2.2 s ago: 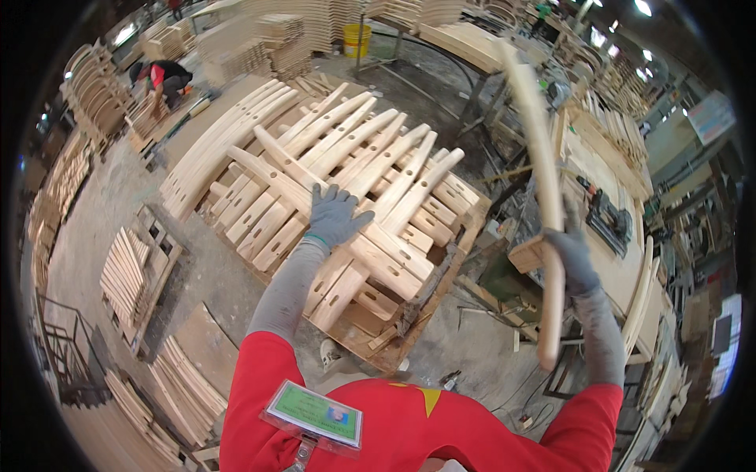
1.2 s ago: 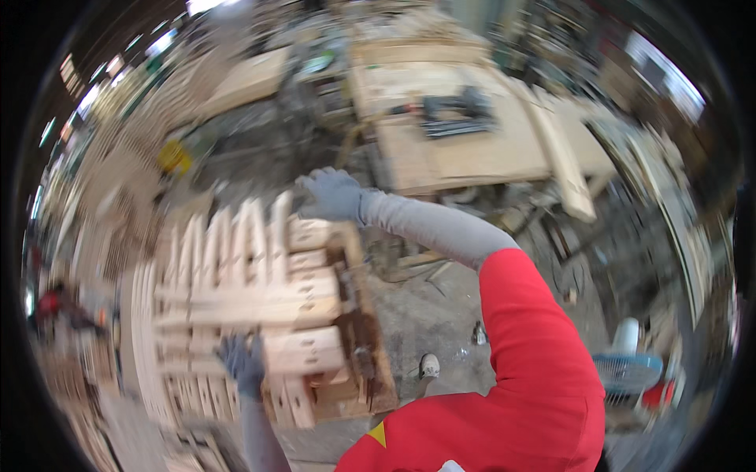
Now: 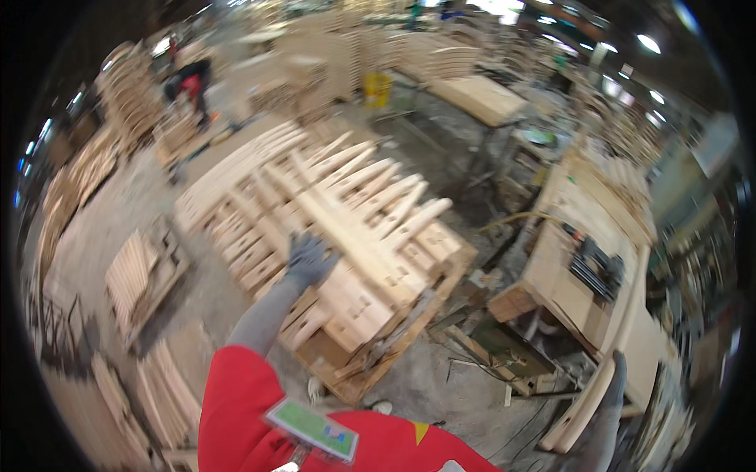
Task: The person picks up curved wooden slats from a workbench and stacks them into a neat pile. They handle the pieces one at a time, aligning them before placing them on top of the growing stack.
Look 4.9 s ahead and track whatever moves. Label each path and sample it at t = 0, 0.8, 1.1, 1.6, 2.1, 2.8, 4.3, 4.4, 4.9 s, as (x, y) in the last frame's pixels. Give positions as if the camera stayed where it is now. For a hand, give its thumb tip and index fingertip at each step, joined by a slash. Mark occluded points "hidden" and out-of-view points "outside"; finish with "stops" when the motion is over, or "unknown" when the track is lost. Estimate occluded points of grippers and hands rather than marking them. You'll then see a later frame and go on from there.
pair of curved wooden slats: (619, 336) (393, 199) (382, 197) (389, 205) stops
white cup of glue: hidden hidden hidden hidden (555, 327) (533, 323) (243, 354) (236, 356) (212, 353)
gray-green flat sheet: hidden hidden hidden hidden hidden hidden (249, 316) (241, 320) (215, 321)
thin wooden glue stick: hidden hidden hidden hidden hidden hidden (388, 357) (391, 365) (397, 379)
left hand: (340, 255)/(331, 248) (344, 257)/(334, 250) (348, 255)/(339, 248) (340, 256)/(338, 254) (331, 250)/(321, 244) (322, 250)/(314, 244) (222, 329)/(258, 338) (214, 331)/(251, 340) (193, 332)/(228, 338)
right hand: (619, 349)/(609, 350) (385, 218)/(403, 187) (381, 216)/(393, 185) (432, 238)/(434, 219) (495, 371)/(492, 364) (540, 334)/(542, 336) (357, 376)/(362, 372) (354, 371)/(361, 368) (366, 387)/(368, 382)

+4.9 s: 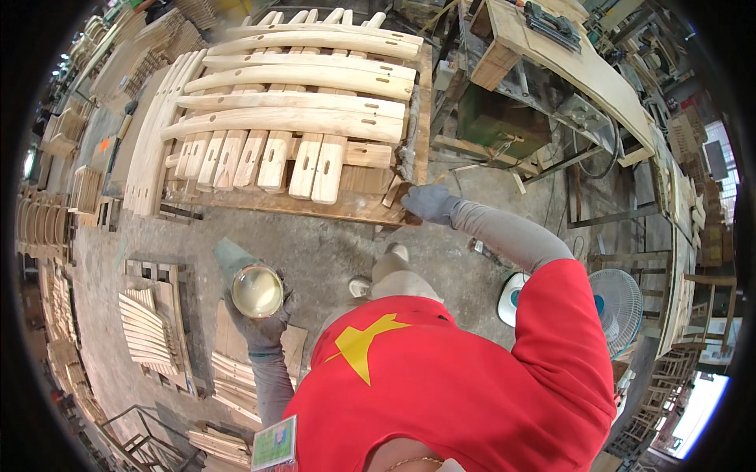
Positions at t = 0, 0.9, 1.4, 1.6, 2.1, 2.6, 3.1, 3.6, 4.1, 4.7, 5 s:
white cup of glue: (256, 291) (234, 335) (262, 425) outside outside outside outside (283, 459) outside outside outside
gray-green flat sheet: (233, 258) (208, 339) (247, 436) outside outside outside outside (264, 460) outside (237, 470) outside
thin wooden glue stick: (435, 182) (223, 140) (178, 338) (207, 416) (229, 460) (249, 433) (252, 423) (262, 429) (257, 441) (249, 456) (203, 460)
left hand: (221, 293)/(258, 264) (216, 340)/(215, 316) (250, 433)/(241, 420) (280, 453)/(257, 459) outside/(242, 468) outside/(248, 471) (276, 471)/(263, 464) (277, 459)/(264, 440) (262, 471)/(244, 459) (261, 452)/(238, 454) outside/(234, 471)
right hand: (413, 208)/(411, 203) (208, 170)/(208, 164) (181, 356)/(176, 354) (217, 428)/(211, 436) (245, 466)/outside (251, 449)/(249, 449) (257, 438)/(249, 442) (270, 438)/(262, 446) (269, 448)/(257, 449) (255, 457)/(245, 457) outside/(208, 468)

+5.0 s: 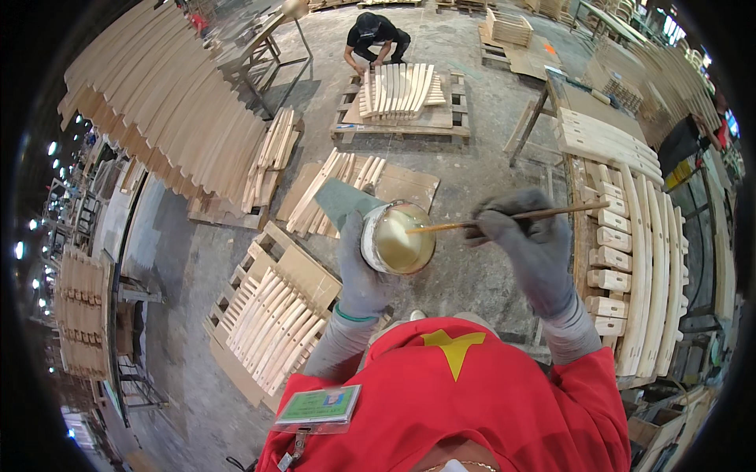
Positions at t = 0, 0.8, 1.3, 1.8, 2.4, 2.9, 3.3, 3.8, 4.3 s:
white cup of glue: (398, 237) (419, 259) (406, 239) (387, 236) (401, 247) (410, 228) (421, 195) (485, 148) (535, 134)
gray-green flat sheet: (344, 203) (398, 194) (353, 205) (329, 214) (357, 204) (379, 193) (405, 162) (471, 119) (525, 104)
thin wooden glue stick: (508, 217) (510, 269) (490, 235) (469, 255) (481, 261) (536, 243) (609, 226) (615, 226) (618, 227)
left hand: (353, 221)/(386, 204) (420, 252)/(417, 216) (377, 230)/(395, 212) (368, 236)/(364, 211) (413, 259)/(376, 215) (422, 236)/(403, 205) (405, 169)/(426, 170) (470, 126)/(489, 133) (523, 109)/(540, 121)
right hand: (487, 221)/(484, 211) (483, 298)/(476, 281) (461, 240)/(464, 233) (462, 250)/(469, 253) (463, 267)/(468, 262) (524, 247)/(525, 235) (609, 220)/(618, 204) (612, 221)/(625, 211) (614, 221)/(631, 214)

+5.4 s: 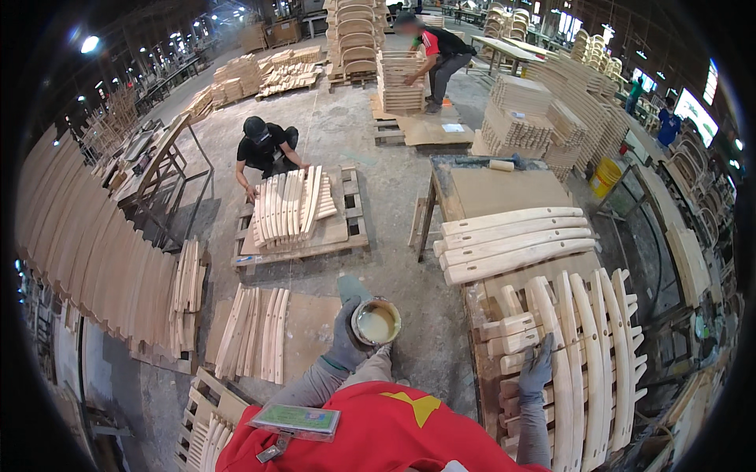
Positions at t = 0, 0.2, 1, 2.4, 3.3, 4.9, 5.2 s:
white cup of glue: (376, 322) (374, 327) (382, 329) (382, 329) (393, 328) (450, 325) (450, 333)
gray-green flat sheet: (352, 290) (350, 295) (360, 295) (359, 296) (375, 293) (434, 293) (436, 301)
left hand: (353, 301)/(380, 299) (352, 306)/(376, 303) (359, 307)/(386, 306) (361, 306)/(389, 307) (375, 304)/(401, 307) (440, 302)/(458, 309) (440, 311)/(461, 316)
right hand: (531, 348)/(551, 333) (531, 348)/(551, 333) (531, 347)/(551, 332) (529, 346)/(547, 331) (526, 348)/(540, 334) (526, 349)/(537, 336) (526, 351)/(537, 339)

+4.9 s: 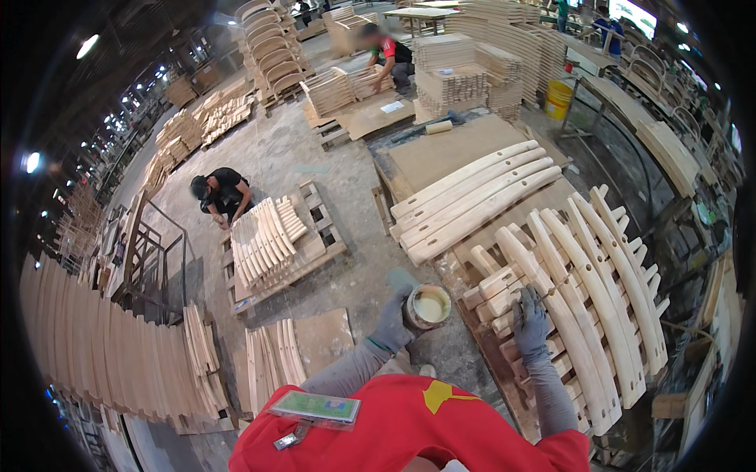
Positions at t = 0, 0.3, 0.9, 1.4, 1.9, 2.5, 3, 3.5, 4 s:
white cup of glue: (428, 307) (431, 315) (420, 315) (418, 318) (417, 318) (416, 320) (414, 321) (408, 326) (408, 329)
gray-green flat sheet: (400, 281) (406, 288) (394, 289) (392, 291) (391, 291) (388, 294) (387, 295) (381, 301) (379, 304)
left hand: (409, 288)/(431, 288) (413, 296)/(437, 294) (400, 297)/(423, 295) (397, 300)/(421, 298) (397, 300)/(420, 298) (396, 301)/(418, 298) (394, 302)/(416, 299) (388, 310)/(408, 307) (386, 313)/(408, 309)

